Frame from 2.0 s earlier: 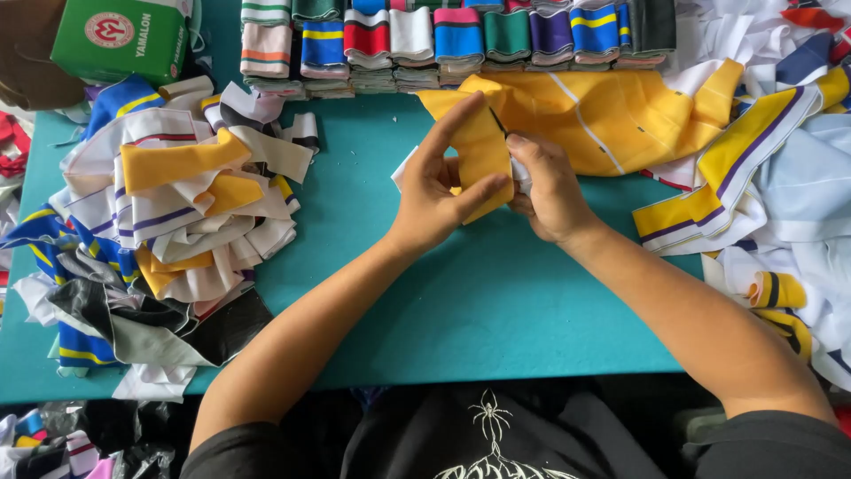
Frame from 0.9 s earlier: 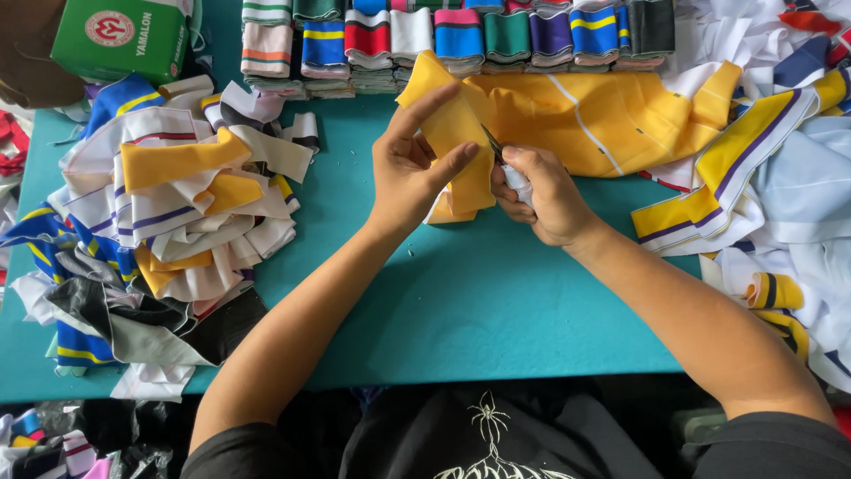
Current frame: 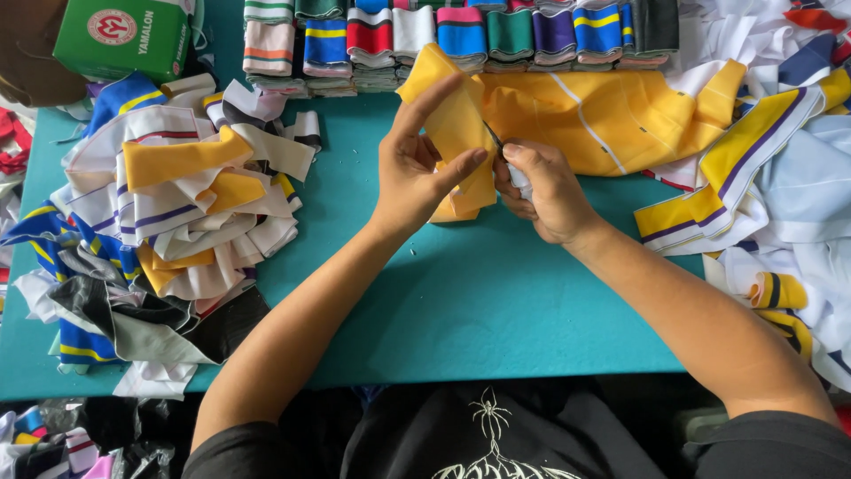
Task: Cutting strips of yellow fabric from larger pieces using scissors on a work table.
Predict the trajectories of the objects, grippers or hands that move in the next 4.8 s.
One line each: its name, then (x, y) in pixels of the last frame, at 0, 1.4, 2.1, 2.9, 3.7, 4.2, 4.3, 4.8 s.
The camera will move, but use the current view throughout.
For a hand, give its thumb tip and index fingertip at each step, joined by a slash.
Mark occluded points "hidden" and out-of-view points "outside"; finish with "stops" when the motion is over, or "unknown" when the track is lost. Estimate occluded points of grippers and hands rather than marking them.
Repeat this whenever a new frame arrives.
thread snips wrapped in white cloth: (512, 166) (523, 165) (528, 162) (530, 159) (535, 157) (537, 154) stops
yellow fabric strip: (456, 136) (477, 140) (488, 142) (493, 149) (499, 153) (502, 157) stops
left hand: (483, 151)/(457, 80) (504, 177)/(483, 92) (513, 189)/(489, 96) (519, 198)/(491, 96) (524, 210)/(498, 95) (527, 214)/(506, 98) stops
right hand: (507, 149)/(508, 183) (521, 144)/(515, 184) (525, 138)/(518, 174) (525, 135)/(533, 172) (528, 125)/(537, 175) (540, 122)/(536, 172) (540, 119)/(536, 171) (537, 118)/(525, 163)

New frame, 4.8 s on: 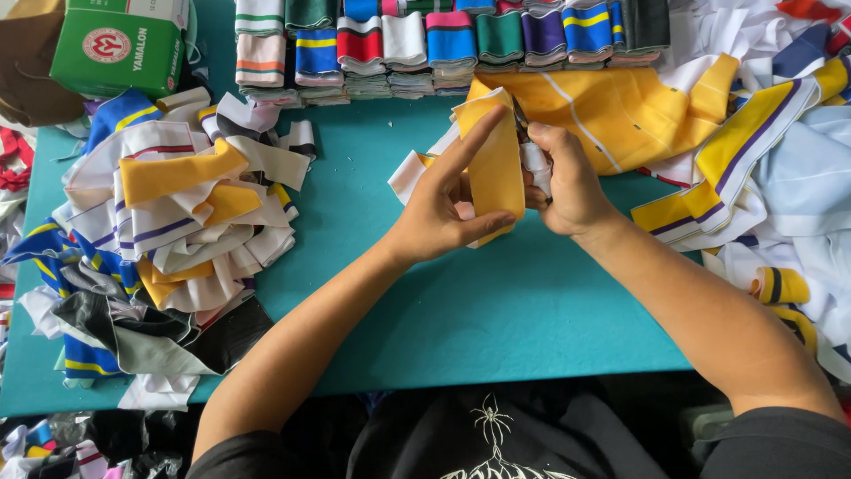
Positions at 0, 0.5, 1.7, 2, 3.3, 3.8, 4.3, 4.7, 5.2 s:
thread snips wrapped in white cloth: (532, 152) (538, 146) (512, 160) (538, 163) (556, 117) stops
large yellow fabric piece: (601, 118) (603, 116) (589, 117) (589, 117) (553, 127) (539, 124) stops
yellow fabric strip: (493, 165) (493, 170) (417, 135) (397, 140) (436, 155) (243, 140) (279, 150) (279, 150) hidden
white fabric scrap with red and black stripes: (270, 162) (270, 162) (270, 162) (270, 162) (270, 162) (271, 178) (272, 190) (273, 198) (312, 135)
left hand: (519, 219)/(498, 105) (519, 220)/(504, 107) (378, 105)/(341, 61) (280, 96)/(257, 63) (386, 119)/(402, 114) (89, 115)/(151, 121) (315, 230)/(293, 214) (286, 215)/(280, 203) (271, 96)/(309, 103)
right hand: (528, 120)/(519, 165) (529, 121)/(522, 158) (483, 207)/(469, 172) (514, 201)/(514, 181) (534, 127)/(529, 120) (531, 125)/(527, 126) stops

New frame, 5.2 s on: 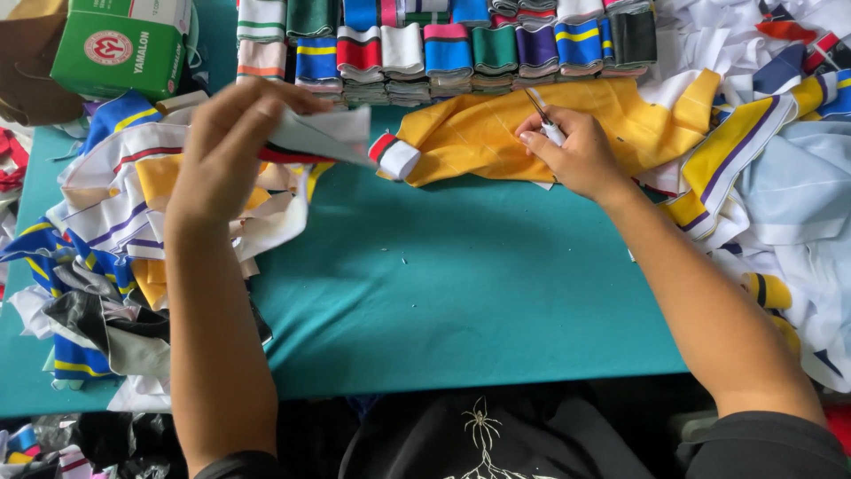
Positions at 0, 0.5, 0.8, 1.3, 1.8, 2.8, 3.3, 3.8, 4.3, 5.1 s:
thread snips wrapped in white cloth: (549, 125) (547, 127) (548, 125) (523, 153) (515, 167) (522, 167) (477, 211) (553, 151) (555, 151) (695, 106)
large yellow fabric piece: (536, 133) (533, 133) (534, 132) (545, 129) (531, 146) (467, 184) (435, 173) (455, 146) (460, 157) (496, 121)
yellow fabric strip: hidden hidden hidden (188, 140) (210, 156) stops
white fabric scrap with red and black stripes: (316, 138) (320, 166) (276, 186) (265, 208) (257, 211) stops
left hand: (277, 100)/(313, 108) (329, 166)/(310, 128) (241, 189)/(244, 155) (268, 186)/(271, 179) (474, 223)/(469, 167) (454, 192)/(446, 180) (389, 135)/(394, 158) (390, 132)/(397, 105) (421, 168)/(434, 126) (337, 132)/(354, 112)
right hand: (525, 135)/(522, 137) (522, 136)/(521, 136) (523, 134)/(522, 134) (504, 174)/(508, 147) (491, 178)/(489, 176) (482, 212)/(481, 162) (453, 246)/(462, 203) (527, 149)/(538, 166) (522, 156)/(513, 159) (658, 87)/(690, 28)

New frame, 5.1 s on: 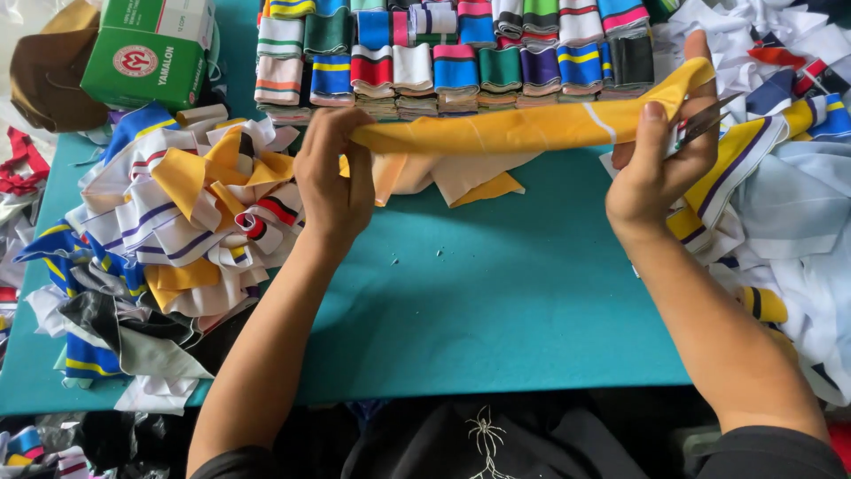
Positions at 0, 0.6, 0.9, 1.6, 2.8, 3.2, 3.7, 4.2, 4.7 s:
thread snips wrapped in white cloth: (691, 126) (518, 192) (512, 190) (532, 169) (599, 128) (575, 138) (566, 142) (547, 149) (568, 148)
large yellow fabric piece: (505, 136) (454, 178) (451, 166) (449, 162) stops
left hand: (353, 144)/(370, 126) (434, 205)/(374, 219) (423, 201)/(405, 210) (407, 166)/(385, 156) (436, 182)/(395, 109) (423, 169)/(387, 111) (431, 158)/(438, 158) (410, 174)/(439, 157) (412, 159)/(432, 148)
right hand: (656, 108)/(686, 55) (494, 218)/(508, 189) (501, 199)/(506, 191) (516, 165)/(521, 156) (582, 120)/(572, 117) (558, 126)/(555, 128) (547, 136)/(543, 140) (546, 153)/(538, 139) (563, 147)/(557, 145)

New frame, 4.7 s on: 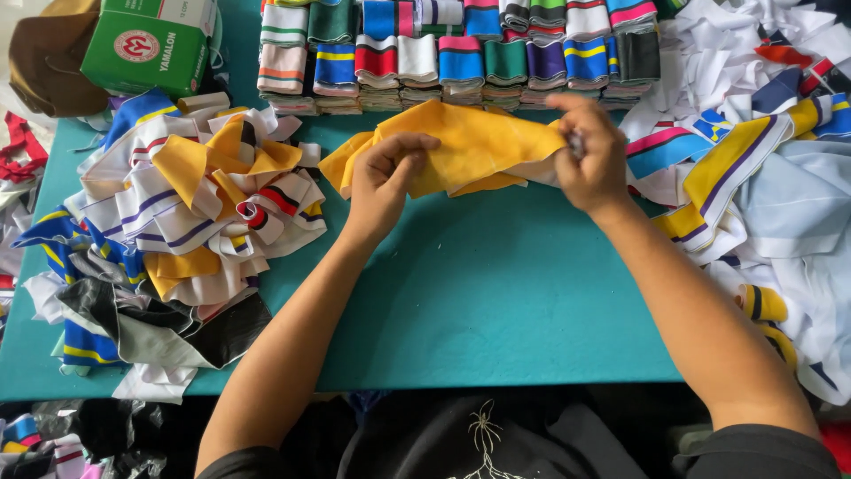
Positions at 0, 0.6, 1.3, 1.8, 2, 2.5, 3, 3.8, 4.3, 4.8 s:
thread snips wrapped in white cloth: (573, 141) (538, 172) (599, 111) (623, 92) (570, 142) (512, 180) (513, 190) (482, 170) (505, 199) (499, 161)
large yellow fabric piece: (455, 148) (448, 155) (476, 134) (475, 138) (463, 137) (485, 134) (482, 136) (486, 130) (486, 133) (480, 127)
left hand: (416, 149)/(437, 138) (430, 178)/(420, 156) (413, 144)/(425, 125) (447, 140)/(452, 116) (472, 157)/(468, 116) (460, 149)/(442, 101) (466, 148)/(445, 102) (455, 131)/(450, 152) (498, 175)/(488, 176) (478, 152)/(467, 141)
right hand: (568, 140)/(563, 138) (538, 179)/(536, 161) (585, 99)/(597, 87) (610, 101)/(620, 68) (534, 138)/(540, 132) (503, 160)/(493, 186) (508, 171)/(489, 185) (501, 170)/(495, 175) (514, 156)/(512, 161) (503, 165)/(508, 157)

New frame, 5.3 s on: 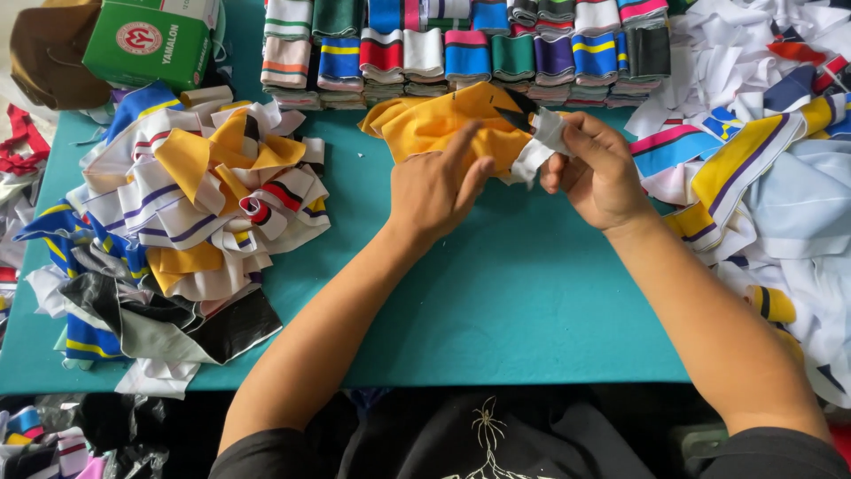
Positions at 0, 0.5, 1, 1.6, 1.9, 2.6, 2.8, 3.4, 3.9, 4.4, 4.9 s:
thread snips wrapped in white cloth: (543, 125) (507, 171) (549, 122) (516, 176) (535, 135) (527, 184) (519, 175) (515, 197) (548, 134) (521, 171) (514, 155)
left hand: (490, 165)/(480, 123) (453, 133)/(459, 126) (438, 149)/(441, 103) (506, 181)/(508, 166) (477, 138)/(475, 140) (529, 190)/(527, 188) (518, 178)/(508, 188) (516, 190)/(517, 197) (533, 209)/(506, 203) (518, 178)/(527, 155) (498, 156)/(512, 149)
right hand: (567, 127)/(554, 133) (528, 169)/(525, 176) (579, 126)/(575, 142) (533, 173)/(534, 171) (566, 126)/(563, 133) (530, 167)/(538, 183) (537, 150)/(543, 174) (519, 168)/(539, 190) (584, 113)/(580, 139) (536, 148)/(532, 174) (530, 164)/(517, 172)

